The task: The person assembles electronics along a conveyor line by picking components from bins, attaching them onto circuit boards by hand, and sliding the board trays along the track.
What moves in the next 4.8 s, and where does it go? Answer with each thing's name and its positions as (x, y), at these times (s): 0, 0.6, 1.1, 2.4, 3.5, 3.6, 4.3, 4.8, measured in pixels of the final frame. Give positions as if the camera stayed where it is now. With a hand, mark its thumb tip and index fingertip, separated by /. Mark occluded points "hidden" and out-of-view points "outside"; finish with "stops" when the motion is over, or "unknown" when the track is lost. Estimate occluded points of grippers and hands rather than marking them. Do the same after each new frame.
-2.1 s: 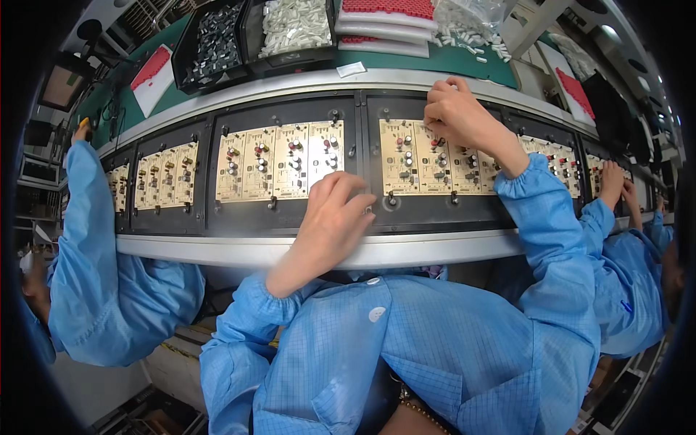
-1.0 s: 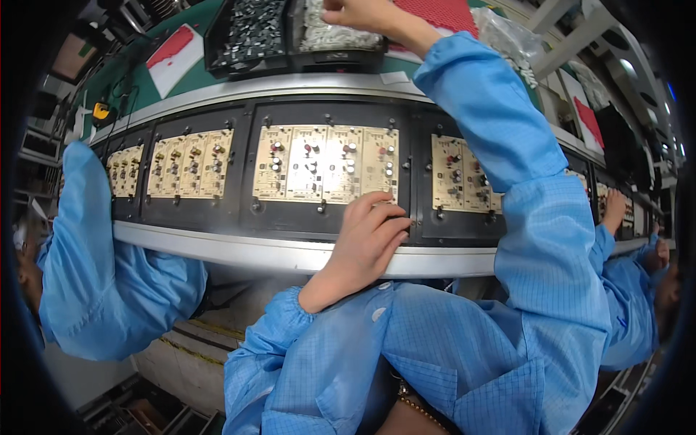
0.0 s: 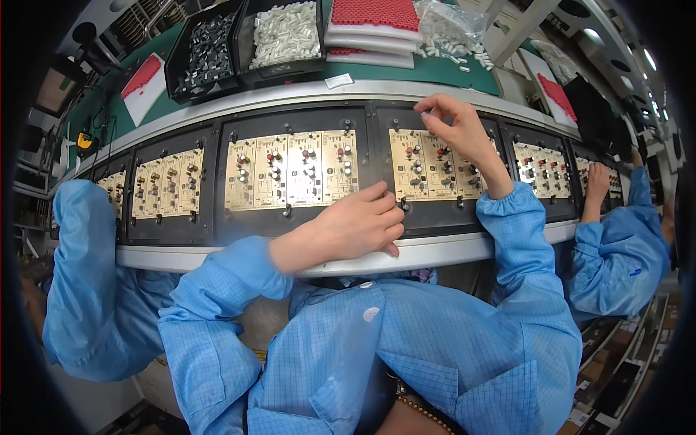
small white connector: (420, 110) (430, 121) (408, 118) (388, 132) hidden hidden hidden hidden
left hand: (394, 251)/(382, 226) (387, 243)/(376, 226) (394, 196)/(394, 182) (350, 159)/(349, 153) (388, 206)/(389, 201) (390, 206)/(391, 201) unknown
right hand: (423, 117)/(419, 110) (433, 128)/(430, 117) (414, 121)/(412, 116) (396, 135)/(399, 131) (526, 201)/(536, 196) (527, 201)/(536, 197) (513, 188)/(521, 195) (523, 190)/(530, 190)

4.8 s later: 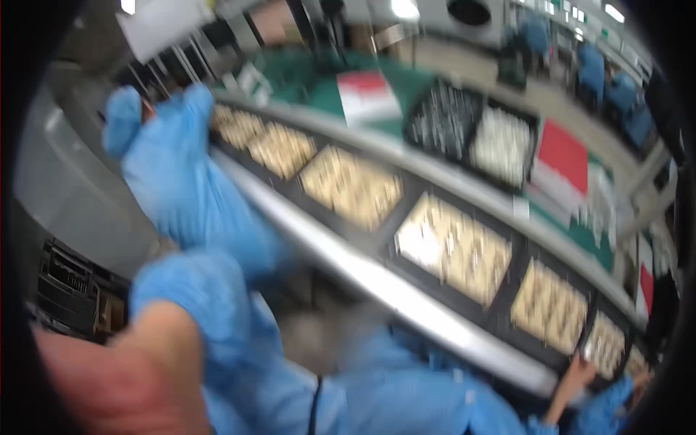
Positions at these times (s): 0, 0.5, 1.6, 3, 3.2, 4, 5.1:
black tray of circuit boards: (549, 307) (549, 307) (623, 354) stops
black tray of circuit boards: (454, 249) (454, 249) (454, 249) (560, 328) (562, 331) (597, 336) (597, 336)
left hand: (124, 386)/(39, 276) outside/(68, 360) unknown
right hand: (581, 350)/(587, 352) (578, 354)/(583, 352) (568, 381)/(581, 368) unknown

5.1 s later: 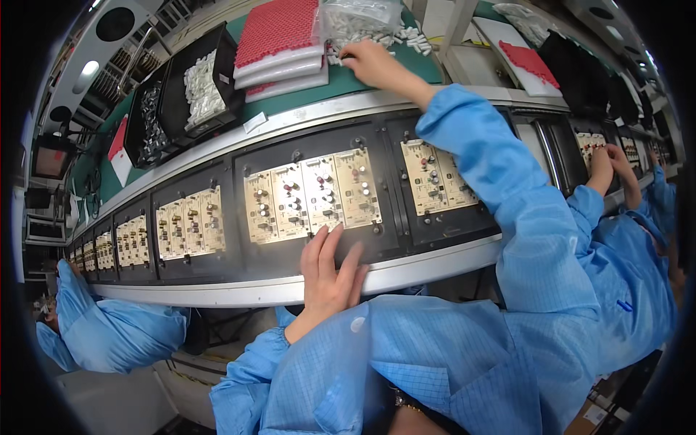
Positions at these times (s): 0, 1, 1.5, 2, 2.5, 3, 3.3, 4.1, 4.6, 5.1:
small black disc component: hidden (360, 47) (526, 158) (512, 176) (509, 175) (508, 174) (508, 172) hidden hidden hidden
small black disc component: hidden hidden hidden (394, 184) (397, 184) (416, 181) (423, 185) (442, 183) stops
left hand: (359, 269)/(357, 248) (337, 94)/(341, 84) (334, 88)/(335, 82) (389, 187)/(396, 177) (393, 194)/(401, 183) (413, 191)/(424, 181) (419, 193)/(427, 183) (362, 122)/(378, 100) (324, 75)/(325, 69) (319, 65)/(320, 63)
right hand: (339, 64)/(335, 60) (367, 46)/(358, 44) (527, 160)/(525, 152) (517, 182)/(518, 175) (515, 179)/(517, 174) (514, 179)/(514, 173) (512, 177)/(513, 169) (501, 178)/(501, 168) (506, 180)/(506, 174) (503, 181)/(504, 175)

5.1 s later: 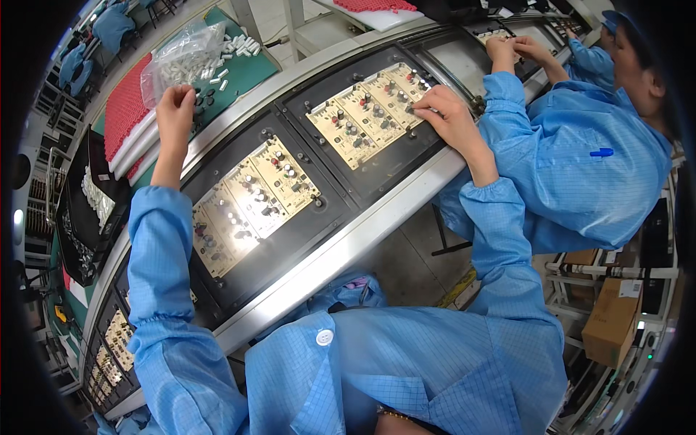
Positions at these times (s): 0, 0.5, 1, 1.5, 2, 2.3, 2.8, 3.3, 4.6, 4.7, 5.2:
small black disc component: hidden (336, 128) (417, 101) (403, 114) (402, 112) (405, 114) hidden hidden hidden hidden hidden
small black disc component: hidden hidden hidden (330, 156) (336, 156) (343, 157) (391, 113) (385, 120) hidden hidden hidden
small black disc component: hidden hidden hidden hidden hidden hidden hidden (305, 181) (346, 140) (344, 141) (334, 155)
left hand: (193, 93)/(193, 91) (326, 124)/(332, 127) (322, 134)/(328, 136) (322, 155)/(333, 149) (331, 160)/(337, 152) (337, 161)/(344, 151) (338, 176)/(339, 158) (294, 178)/(306, 170) (285, 215)/(293, 204) (273, 213)/(281, 202) (270, 210)/(279, 199)
right hand: (420, 111)/(418, 105) (354, 127)/(343, 106) (416, 108)/(418, 101) (413, 117)/(410, 108) (413, 115)/(411, 108) (414, 119)/(412, 110) (391, 125)/(387, 114) (396, 120)/(392, 113) (350, 154)/(337, 138) (350, 151)/(339, 136) (346, 157)/(343, 147)

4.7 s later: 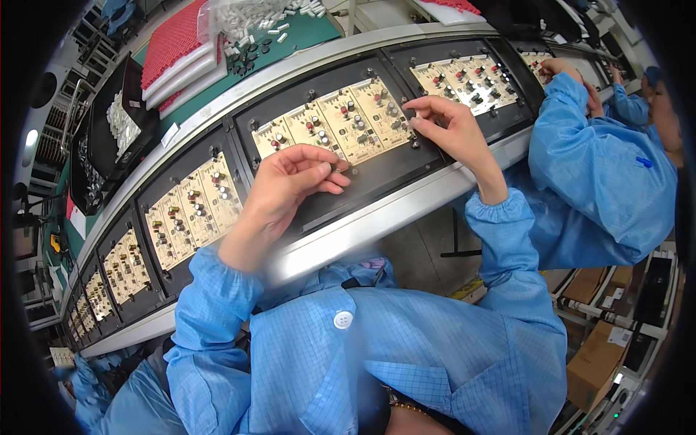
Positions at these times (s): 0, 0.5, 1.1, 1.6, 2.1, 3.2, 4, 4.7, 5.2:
small black disc component: (410, 113) (397, 124) (398, 126) (400, 125) (400, 126) hidden hidden hidden hidden
small black disc component: (331, 166) (329, 163) (329, 170) (334, 171) (340, 172) (391, 131) (364, 137) hidden hidden
small black disc component: hidden hidden hidden hidden hidden hidden (213, 66) (297, 130) (333, 152)
small black disc component: hidden hidden hidden hidden hidden hidden hidden (260, 131) (233, 170)
left hand: (329, 165)/(338, 157) (325, 162)/(335, 155) (325, 174)/(334, 158) (329, 178)/(337, 159) (332, 178)/(337, 153) (232, 78)/(230, 68) (212, 71)/(210, 63) (258, 134)/(261, 118) (223, 173)/(234, 157)
right hand: (414, 124)/(405, 108) (409, 129)/(408, 119) (409, 127)/(410, 120) (411, 125)/(413, 120) (409, 125)/(415, 123) (399, 133)/(399, 128) (375, 143)/(376, 135) (295, 138)/(294, 124) (344, 153)/(340, 143)

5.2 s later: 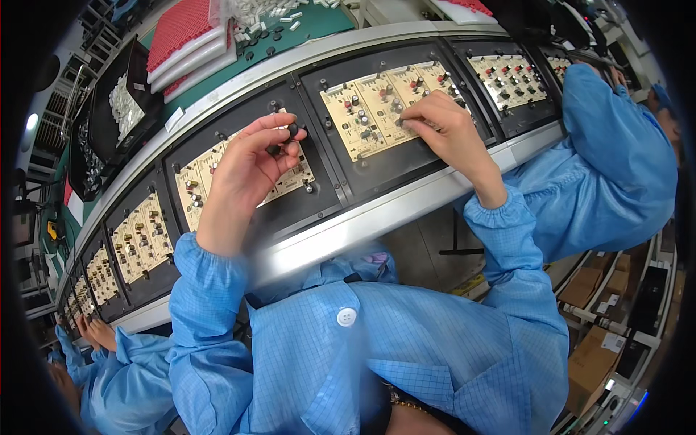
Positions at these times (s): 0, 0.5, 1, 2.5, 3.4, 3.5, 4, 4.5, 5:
small black disc component: (293, 129) (310, 137) (321, 136) (376, 133) hidden hidden hidden hidden hidden
small black disc component: hidden hidden hidden (279, 158) (300, 168) (297, 168) (307, 157) (303, 149) hidden
left hand: (281, 132)/(293, 117) (303, 138)/(314, 124) (317, 139)/(326, 123) (274, 157)/(286, 146) (296, 172)/(295, 154) (293, 174)/(293, 155) (216, 189)/(228, 168) (201, 194)/(207, 181) (178, 257)/(181, 244)
right hand: (411, 124)/(408, 114) (413, 122)/(411, 113) (412, 126)/(411, 118) (389, 133)/(390, 128) (317, 171)/(309, 152) (312, 174)/(304, 157) (317, 158)/(313, 151) (314, 151)/(308, 144) (336, 142)/(333, 136)

